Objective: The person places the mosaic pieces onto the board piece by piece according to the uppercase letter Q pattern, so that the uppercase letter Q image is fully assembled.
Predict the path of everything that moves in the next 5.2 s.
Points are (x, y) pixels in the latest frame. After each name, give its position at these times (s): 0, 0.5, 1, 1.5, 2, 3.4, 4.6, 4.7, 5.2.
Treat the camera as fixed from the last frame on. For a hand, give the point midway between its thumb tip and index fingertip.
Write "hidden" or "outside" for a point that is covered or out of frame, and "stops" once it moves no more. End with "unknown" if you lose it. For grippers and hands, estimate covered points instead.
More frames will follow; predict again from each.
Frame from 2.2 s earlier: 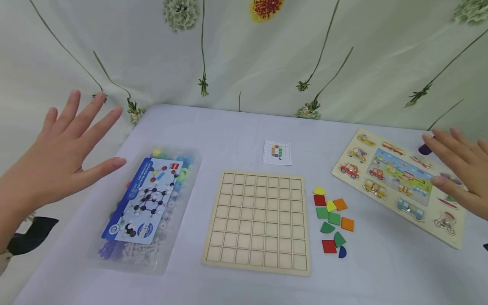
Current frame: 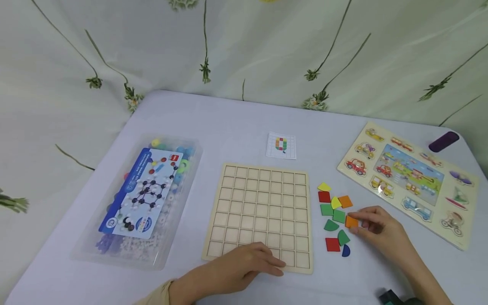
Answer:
orange square tile: (352, 222) (356, 224) (323, 204) (262, 184) (252, 191) (251, 196) stops
orange square tile: (345, 202) (345, 202) (345, 202) (345, 202) (345, 202) (344, 202) (349, 205) (350, 205) (312, 190)
left hand: (262, 271) (264, 270) (266, 268) (266, 267) (267, 267) (271, 279) stops
right hand: (339, 221) (342, 223) (317, 201) (258, 180) (245, 188) (338, 199) (337, 204) (338, 204) (305, 187)

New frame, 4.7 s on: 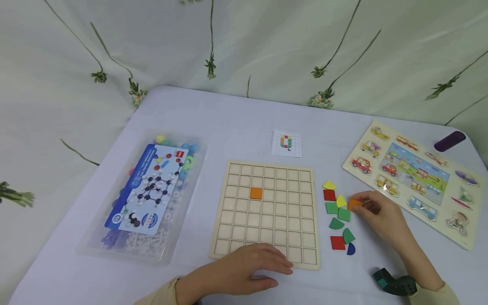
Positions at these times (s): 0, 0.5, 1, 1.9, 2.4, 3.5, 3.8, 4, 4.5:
orange square tile: (355, 204) (318, 189) (261, 195) (255, 205) stops
left hand: (275, 278) (276, 277) (276, 278) (276, 279) (276, 277) (265, 263) stops
right hand: (342, 202) (310, 186) (255, 191) (248, 202) (249, 199) (341, 205) (340, 207) (336, 211) (335, 217)

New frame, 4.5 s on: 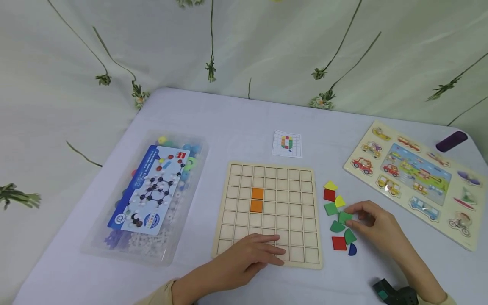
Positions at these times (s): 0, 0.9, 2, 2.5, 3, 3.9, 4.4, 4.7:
green square tile: (345, 218) (283, 204) (282, 209) stops
green square tile: (331, 208) (331, 208) (331, 208) (331, 208) (331, 209) (332, 212) (304, 187) (287, 188)
right hand: (336, 217) (278, 202) (295, 190) (339, 203) (324, 207) (323, 212) (298, 184) (280, 183)

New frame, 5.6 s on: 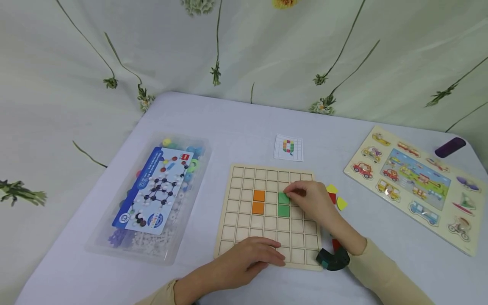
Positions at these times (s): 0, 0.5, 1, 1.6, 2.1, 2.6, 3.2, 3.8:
green quarter-circle tile: (336, 231) (336, 231) (336, 231) (336, 231) (335, 230) (336, 228) (300, 215) (284, 224)
right hand: (276, 193) (315, 191) (331, 220) (324, 230) (324, 230) (326, 226) (293, 213) (277, 221)

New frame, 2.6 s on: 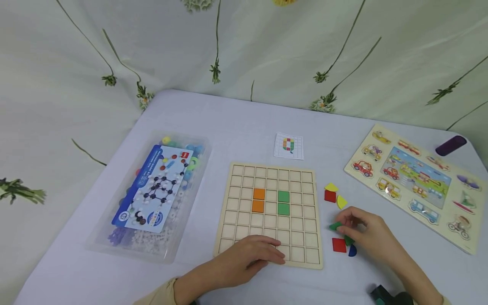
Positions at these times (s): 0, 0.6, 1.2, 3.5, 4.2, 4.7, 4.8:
green quarter-circle tile: (335, 226) (300, 214) (284, 222) stops
green quarter-circle tile: (348, 241) (348, 241) (348, 241) (349, 237) (352, 236) (339, 213) (330, 207)
right hand: (326, 225) (293, 211) (277, 219) (337, 235) (341, 236) (328, 214) (320, 207)

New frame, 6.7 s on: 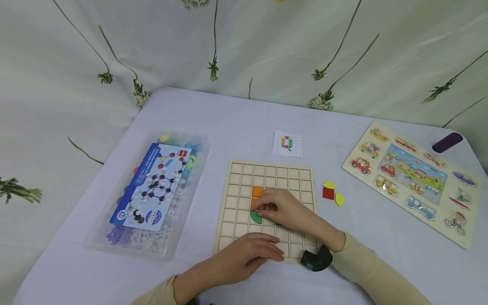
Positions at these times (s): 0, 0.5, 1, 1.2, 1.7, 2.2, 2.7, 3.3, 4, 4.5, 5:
red square tile: (337, 242) (337, 242) (337, 242) (337, 242) (338, 241) (340, 242) (308, 195) (273, 178) (271, 182) stops
right hand: (245, 213) (264, 199) (327, 222) (331, 233) (328, 241) (332, 238) (303, 192) (268, 174) (265, 178) (266, 175) (320, 180)

